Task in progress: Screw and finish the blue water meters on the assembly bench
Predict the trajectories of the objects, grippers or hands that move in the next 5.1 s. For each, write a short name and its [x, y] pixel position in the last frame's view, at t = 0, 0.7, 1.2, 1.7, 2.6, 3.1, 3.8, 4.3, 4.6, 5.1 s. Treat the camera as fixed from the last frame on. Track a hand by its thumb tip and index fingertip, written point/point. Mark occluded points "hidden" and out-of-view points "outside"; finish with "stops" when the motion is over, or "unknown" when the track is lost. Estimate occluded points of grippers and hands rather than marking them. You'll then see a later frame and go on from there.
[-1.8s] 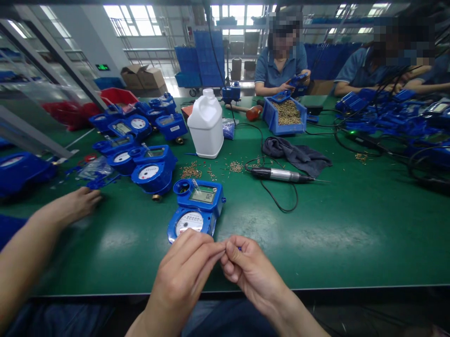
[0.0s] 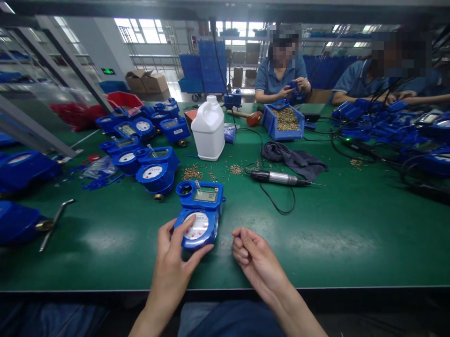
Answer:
blue water meter: [199, 212] [199, 218] [194, 220] [200, 213] [204, 211] [204, 211] [196, 222] [191, 214] stops
small blue sealing plugs: [239, 236] [226, 249] hidden hidden hidden hidden hidden hidden hidden [234, 235]
left hand: [207, 242]/[194, 217] [210, 270]/[222, 253] [164, 240]/[164, 235] [157, 224]/[162, 225] [164, 219]/[168, 214] [173, 212]/[180, 218] [166, 205]/[171, 204] [183, 243]/[185, 222] [170, 243]/[177, 218] [222, 246]/[232, 237]
right hand: [241, 229]/[233, 234] [230, 244]/[220, 253] [204, 258]/[206, 243] [217, 235]/[219, 226] [218, 237]/[224, 225] [216, 239]/[221, 225] [232, 235]/[230, 234] [238, 227]/[233, 236] [233, 235]/[229, 230] [236, 232]/[230, 236]

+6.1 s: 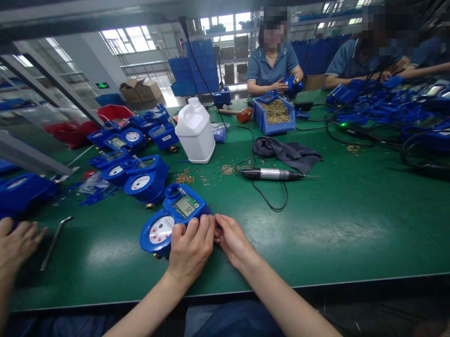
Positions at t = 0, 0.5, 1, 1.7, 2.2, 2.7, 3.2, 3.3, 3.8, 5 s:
blue water meter: [174, 219] [174, 217] [178, 219] [95, 244] [91, 226] stops
blue water meter: [146, 179] [146, 179] [146, 179] [146, 179] [146, 179] [146, 181] [181, 229] [181, 228] [177, 220] [180, 231]
left hand: [208, 226]/[213, 216] [198, 242]/[207, 222] [180, 237]/[161, 211] [107, 248]/[78, 251] [129, 216]/[110, 206] [158, 187]/[135, 181] [195, 242]/[167, 232] [199, 242]/[171, 231] [171, 229]/[156, 217] [190, 283]/[196, 276]
right hand: [213, 215]/[214, 224] [213, 213]/[213, 226] [203, 216]/[208, 220] [195, 227]/[197, 226] [204, 228]/[201, 227] [208, 235]/[205, 235] [204, 238]/[205, 235] [204, 238]/[205, 238] [213, 240]/[211, 235] [198, 260]/[212, 270]

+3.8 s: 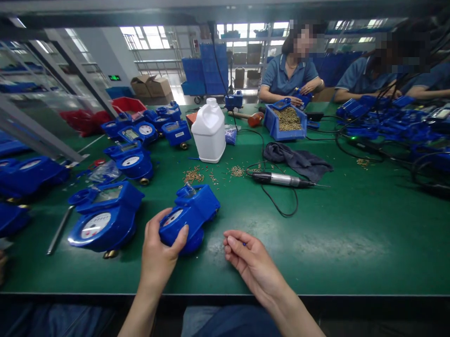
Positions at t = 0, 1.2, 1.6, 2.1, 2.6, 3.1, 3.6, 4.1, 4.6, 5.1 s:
blue water meter: [188, 216] [199, 227] [199, 227] [199, 231] [201, 229] [202, 230] [209, 229] [211, 224] stops
left hand: [185, 224]/[170, 210] [213, 279]/[221, 272] [208, 279]/[215, 280] [177, 234]/[183, 230] [168, 236]/[174, 219] [186, 223]/[181, 211] [191, 217]/[192, 204] [209, 252]/[218, 240] [230, 263]/[241, 256] [218, 246]/[225, 240]
right hand: [229, 238]/[225, 233] [222, 256]/[231, 268] [211, 274]/[225, 278] [218, 239]/[236, 255] [217, 238]/[235, 253] [218, 239]/[233, 253] [239, 235]/[235, 239] [239, 238]/[232, 245] [239, 246]/[238, 261] [235, 240]/[232, 249]

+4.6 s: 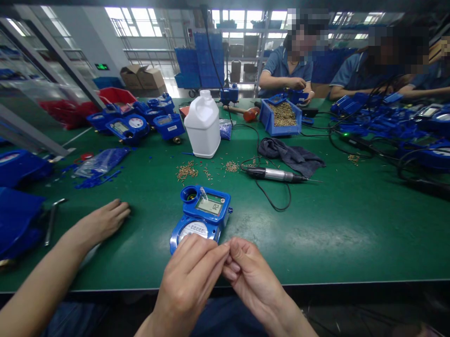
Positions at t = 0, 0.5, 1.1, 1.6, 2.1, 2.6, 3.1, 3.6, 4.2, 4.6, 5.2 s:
small blue sealing plugs: hidden hidden hidden hidden hidden hidden [238, 241] [197, 233] [150, 222] [147, 222] hidden
left hand: [222, 257]/[233, 249] [210, 240]/[218, 234] [213, 252]/[219, 232] [218, 239]/[217, 232] [210, 249]/[213, 230] [214, 244]/[217, 230] [219, 252]/[231, 241] [212, 255]/[224, 249] [146, 232]/[147, 228] [145, 225]/[148, 225] [163, 212]/[170, 213]
right hand: [231, 240]/[230, 255] [228, 234]/[225, 243] [223, 232]/[220, 236] [221, 235]/[219, 237] [232, 237]/[228, 230] [248, 230]/[240, 231] [240, 236]/[233, 242] [223, 239]/[222, 254] [162, 278]/[167, 247] [205, 262]/[198, 257] [201, 244]/[215, 253]

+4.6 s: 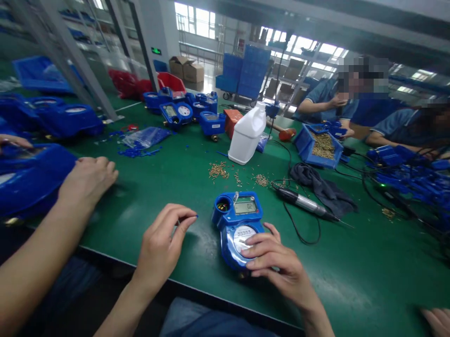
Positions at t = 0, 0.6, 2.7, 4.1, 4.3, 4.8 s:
blue water meter: [240, 227] [237, 227] [230, 227] [230, 212] stops
left hand: [194, 219]/[196, 219] [203, 208]/[207, 211] [208, 150]/[206, 150] [213, 188]/[210, 185] [210, 223]/[208, 217] [207, 251]/[212, 248]
right hand: [246, 279]/[243, 272] [240, 256]/[257, 273] [216, 253]/[215, 240] [245, 244]/[266, 198] [244, 250]/[266, 196] [251, 250]/[257, 195]

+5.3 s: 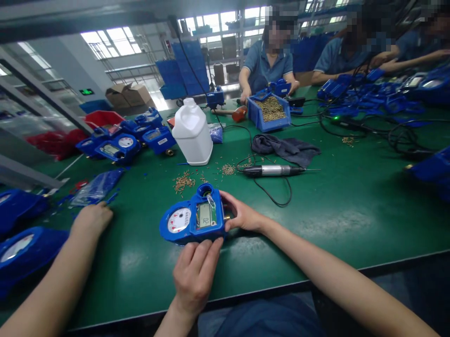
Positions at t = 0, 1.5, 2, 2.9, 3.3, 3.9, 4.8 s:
blue water meter: [193, 218] [193, 230] [194, 211] [190, 212] [145, 247] [94, 215] [89, 208]
left hand: [215, 249]/[222, 237] [207, 262]/[219, 247] [199, 224]/[181, 202] [193, 234]/[176, 214] [160, 260]/[134, 254] [108, 218]/[71, 219] [162, 132]/[151, 132]
right hand: [225, 231]/[215, 190] [226, 242]/[211, 195] [227, 205]/[229, 204] [218, 202]/[222, 210] [216, 203]/[215, 207] [211, 211]/[213, 217] [220, 194]/[222, 209]

